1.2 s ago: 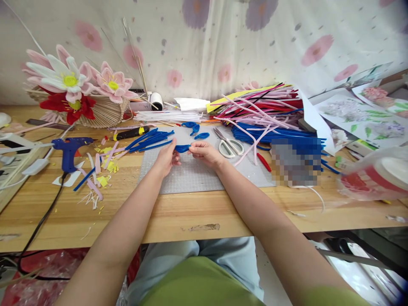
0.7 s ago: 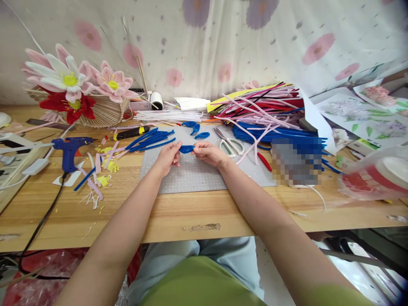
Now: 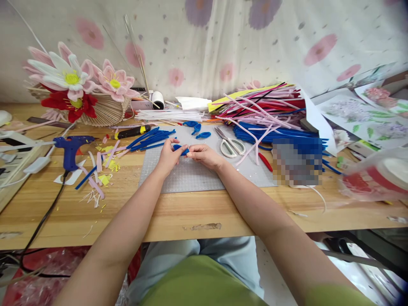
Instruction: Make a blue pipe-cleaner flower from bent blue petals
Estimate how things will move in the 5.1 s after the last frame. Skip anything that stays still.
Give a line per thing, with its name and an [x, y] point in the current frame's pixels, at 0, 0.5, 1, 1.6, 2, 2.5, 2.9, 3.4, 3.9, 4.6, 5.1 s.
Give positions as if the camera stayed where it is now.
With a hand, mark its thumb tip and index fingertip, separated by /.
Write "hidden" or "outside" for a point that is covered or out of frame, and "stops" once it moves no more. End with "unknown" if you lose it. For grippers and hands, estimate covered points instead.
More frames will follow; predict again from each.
blue pipe-cleaner petal: [181, 150] [181, 150] [181, 149] [182, 143] [191, 133] [188, 133] [188, 133] [189, 134] [190, 146] stops
left hand: [188, 145]/[179, 143] [187, 145]/[181, 148] [186, 148]/[183, 147] [188, 143]/[181, 144] [192, 134]/[190, 136] [183, 135]/[183, 137] [184, 142]/[181, 137] [185, 140]/[191, 130] [193, 152]/[192, 142] [190, 149]/[191, 149] [190, 152]/[185, 135]
right hand: [186, 155]/[189, 158] [182, 161]/[183, 161] [183, 159]/[183, 157] [197, 148]/[193, 142] [198, 145]/[195, 140] [199, 145]/[195, 142] [204, 141]/[201, 138] [203, 137]/[206, 130] [193, 147]/[193, 140] [192, 148]/[192, 147] [193, 150]/[192, 134]

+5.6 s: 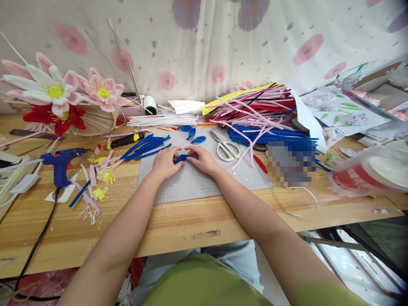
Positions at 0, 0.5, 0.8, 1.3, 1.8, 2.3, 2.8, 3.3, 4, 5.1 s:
blue pipe-cleaner petal: [182, 157] [186, 154] [184, 154] [190, 152] [190, 154] [190, 150] [185, 141] [180, 144] stops
blue pipe-cleaner petal: [199, 139] [199, 139] [199, 139] [199, 139] [199, 139] [199, 139] [198, 140] [193, 154] stops
left hand: [182, 161]/[182, 150] [188, 157]/[183, 147] [186, 156]/[182, 147] [189, 162]/[185, 145] [190, 163]/[186, 145] [190, 160]/[183, 145] [180, 150]/[177, 139] [194, 161]/[191, 155] [193, 160]/[191, 160] [194, 159]/[194, 162]
right hand: [188, 159]/[184, 150] [189, 151]/[188, 149] [188, 154]/[189, 153] [190, 150]/[194, 152] [187, 152]/[193, 155] [195, 140]/[195, 147] [199, 149]/[196, 141] [194, 150]/[191, 146] [192, 150]/[195, 150] [188, 148]/[192, 145]

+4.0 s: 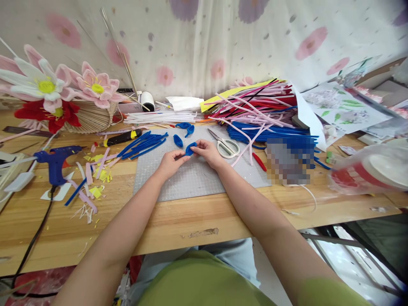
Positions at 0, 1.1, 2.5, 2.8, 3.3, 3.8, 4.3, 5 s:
blue pipe-cleaner petal: [191, 149] [191, 149] [192, 151] [190, 151] [174, 136] [174, 140] stops
blue pipe-cleaner petal: [190, 131] [190, 131] [190, 131] [190, 131] [190, 131] [188, 132] [186, 147] [190, 152]
left hand: [191, 158]/[188, 158] [192, 157]/[192, 160] [189, 158]/[190, 160] [188, 156]/[188, 159] [177, 146]/[179, 146] [173, 147]/[170, 142] [185, 151]/[182, 158] [193, 158]/[181, 162]
right hand: [190, 148]/[193, 148] [186, 145]/[190, 142] [195, 140]/[194, 138] [194, 142]/[195, 137] [198, 136]/[198, 137] [191, 133]/[187, 131] [195, 141]/[194, 133] [192, 143]/[196, 139]

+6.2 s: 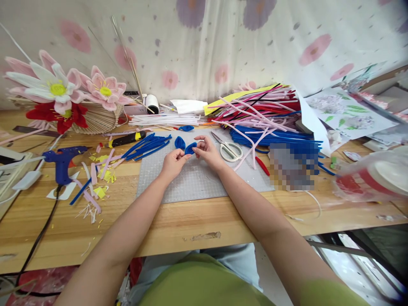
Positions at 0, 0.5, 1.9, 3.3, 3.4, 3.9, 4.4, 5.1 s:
blue pipe-cleaner petal: [178, 142] [178, 142] [178, 142] [186, 142] [186, 141] [183, 146] stops
blue pipe-cleaner petal: [190, 149] [191, 149] [176, 145] [177, 142] stops
blue pipe-cleaner petal: [187, 128] [187, 128] [187, 128] [198, 145] [197, 146] [192, 146] stops
left hand: [191, 155]/[181, 161] [192, 156]/[183, 162] [173, 146]/[173, 150] [184, 159]/[187, 145] [186, 158]/[189, 146] [192, 153]/[190, 157] [190, 152]/[187, 157] [188, 153]/[186, 157]
right hand: [192, 149]/[195, 140] [192, 151]/[196, 143] [197, 145]/[198, 142] [206, 150]/[199, 137] [204, 149]/[199, 138] [195, 144]/[194, 137] [190, 150]/[195, 144] [190, 150]/[196, 146]

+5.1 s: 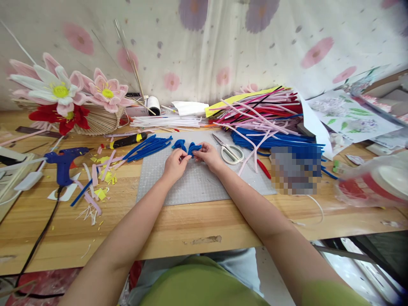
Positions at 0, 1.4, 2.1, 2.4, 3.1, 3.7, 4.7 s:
right hand: [191, 153]/[197, 148] [195, 152]/[197, 147] [194, 148]/[196, 148] [195, 149]/[197, 149] [195, 149]/[196, 147] [198, 142]/[200, 145] [201, 142]/[197, 147]

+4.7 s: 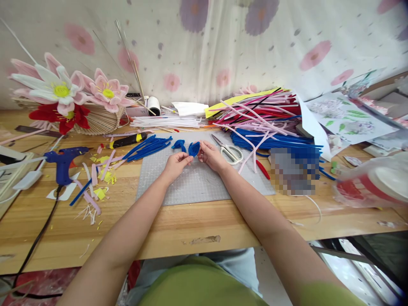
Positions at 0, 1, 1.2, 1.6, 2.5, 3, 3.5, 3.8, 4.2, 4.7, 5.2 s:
blue pipe-cleaner petal: [191, 149] [191, 149] [191, 149] [199, 154] [199, 141] stops
blue pipe-cleaner petal: [194, 149] [167, 135] [186, 145] stops
blue pipe-cleaner strip: hidden hidden hidden hidden hidden [153, 150] [166, 151] [182, 155] [186, 154] stops
left hand: [195, 156]/[192, 160] [170, 145]/[169, 148] [185, 151]/[183, 154] [181, 154]/[178, 146] [178, 152]/[179, 141] [152, 156]/[152, 152] [161, 155]/[163, 154] [174, 160]/[178, 157] [185, 165]/[189, 167] [185, 166]/[189, 170] [186, 167]/[187, 170]
right hand: [200, 142]/[196, 147] [208, 137]/[204, 138] [205, 139]/[204, 141] [202, 144]/[200, 145] [203, 150]/[199, 146] [200, 148]/[197, 150] [192, 153]/[190, 144] [186, 157]/[187, 160] [188, 153]/[190, 155] [185, 156]/[189, 158] [186, 157]/[188, 156]

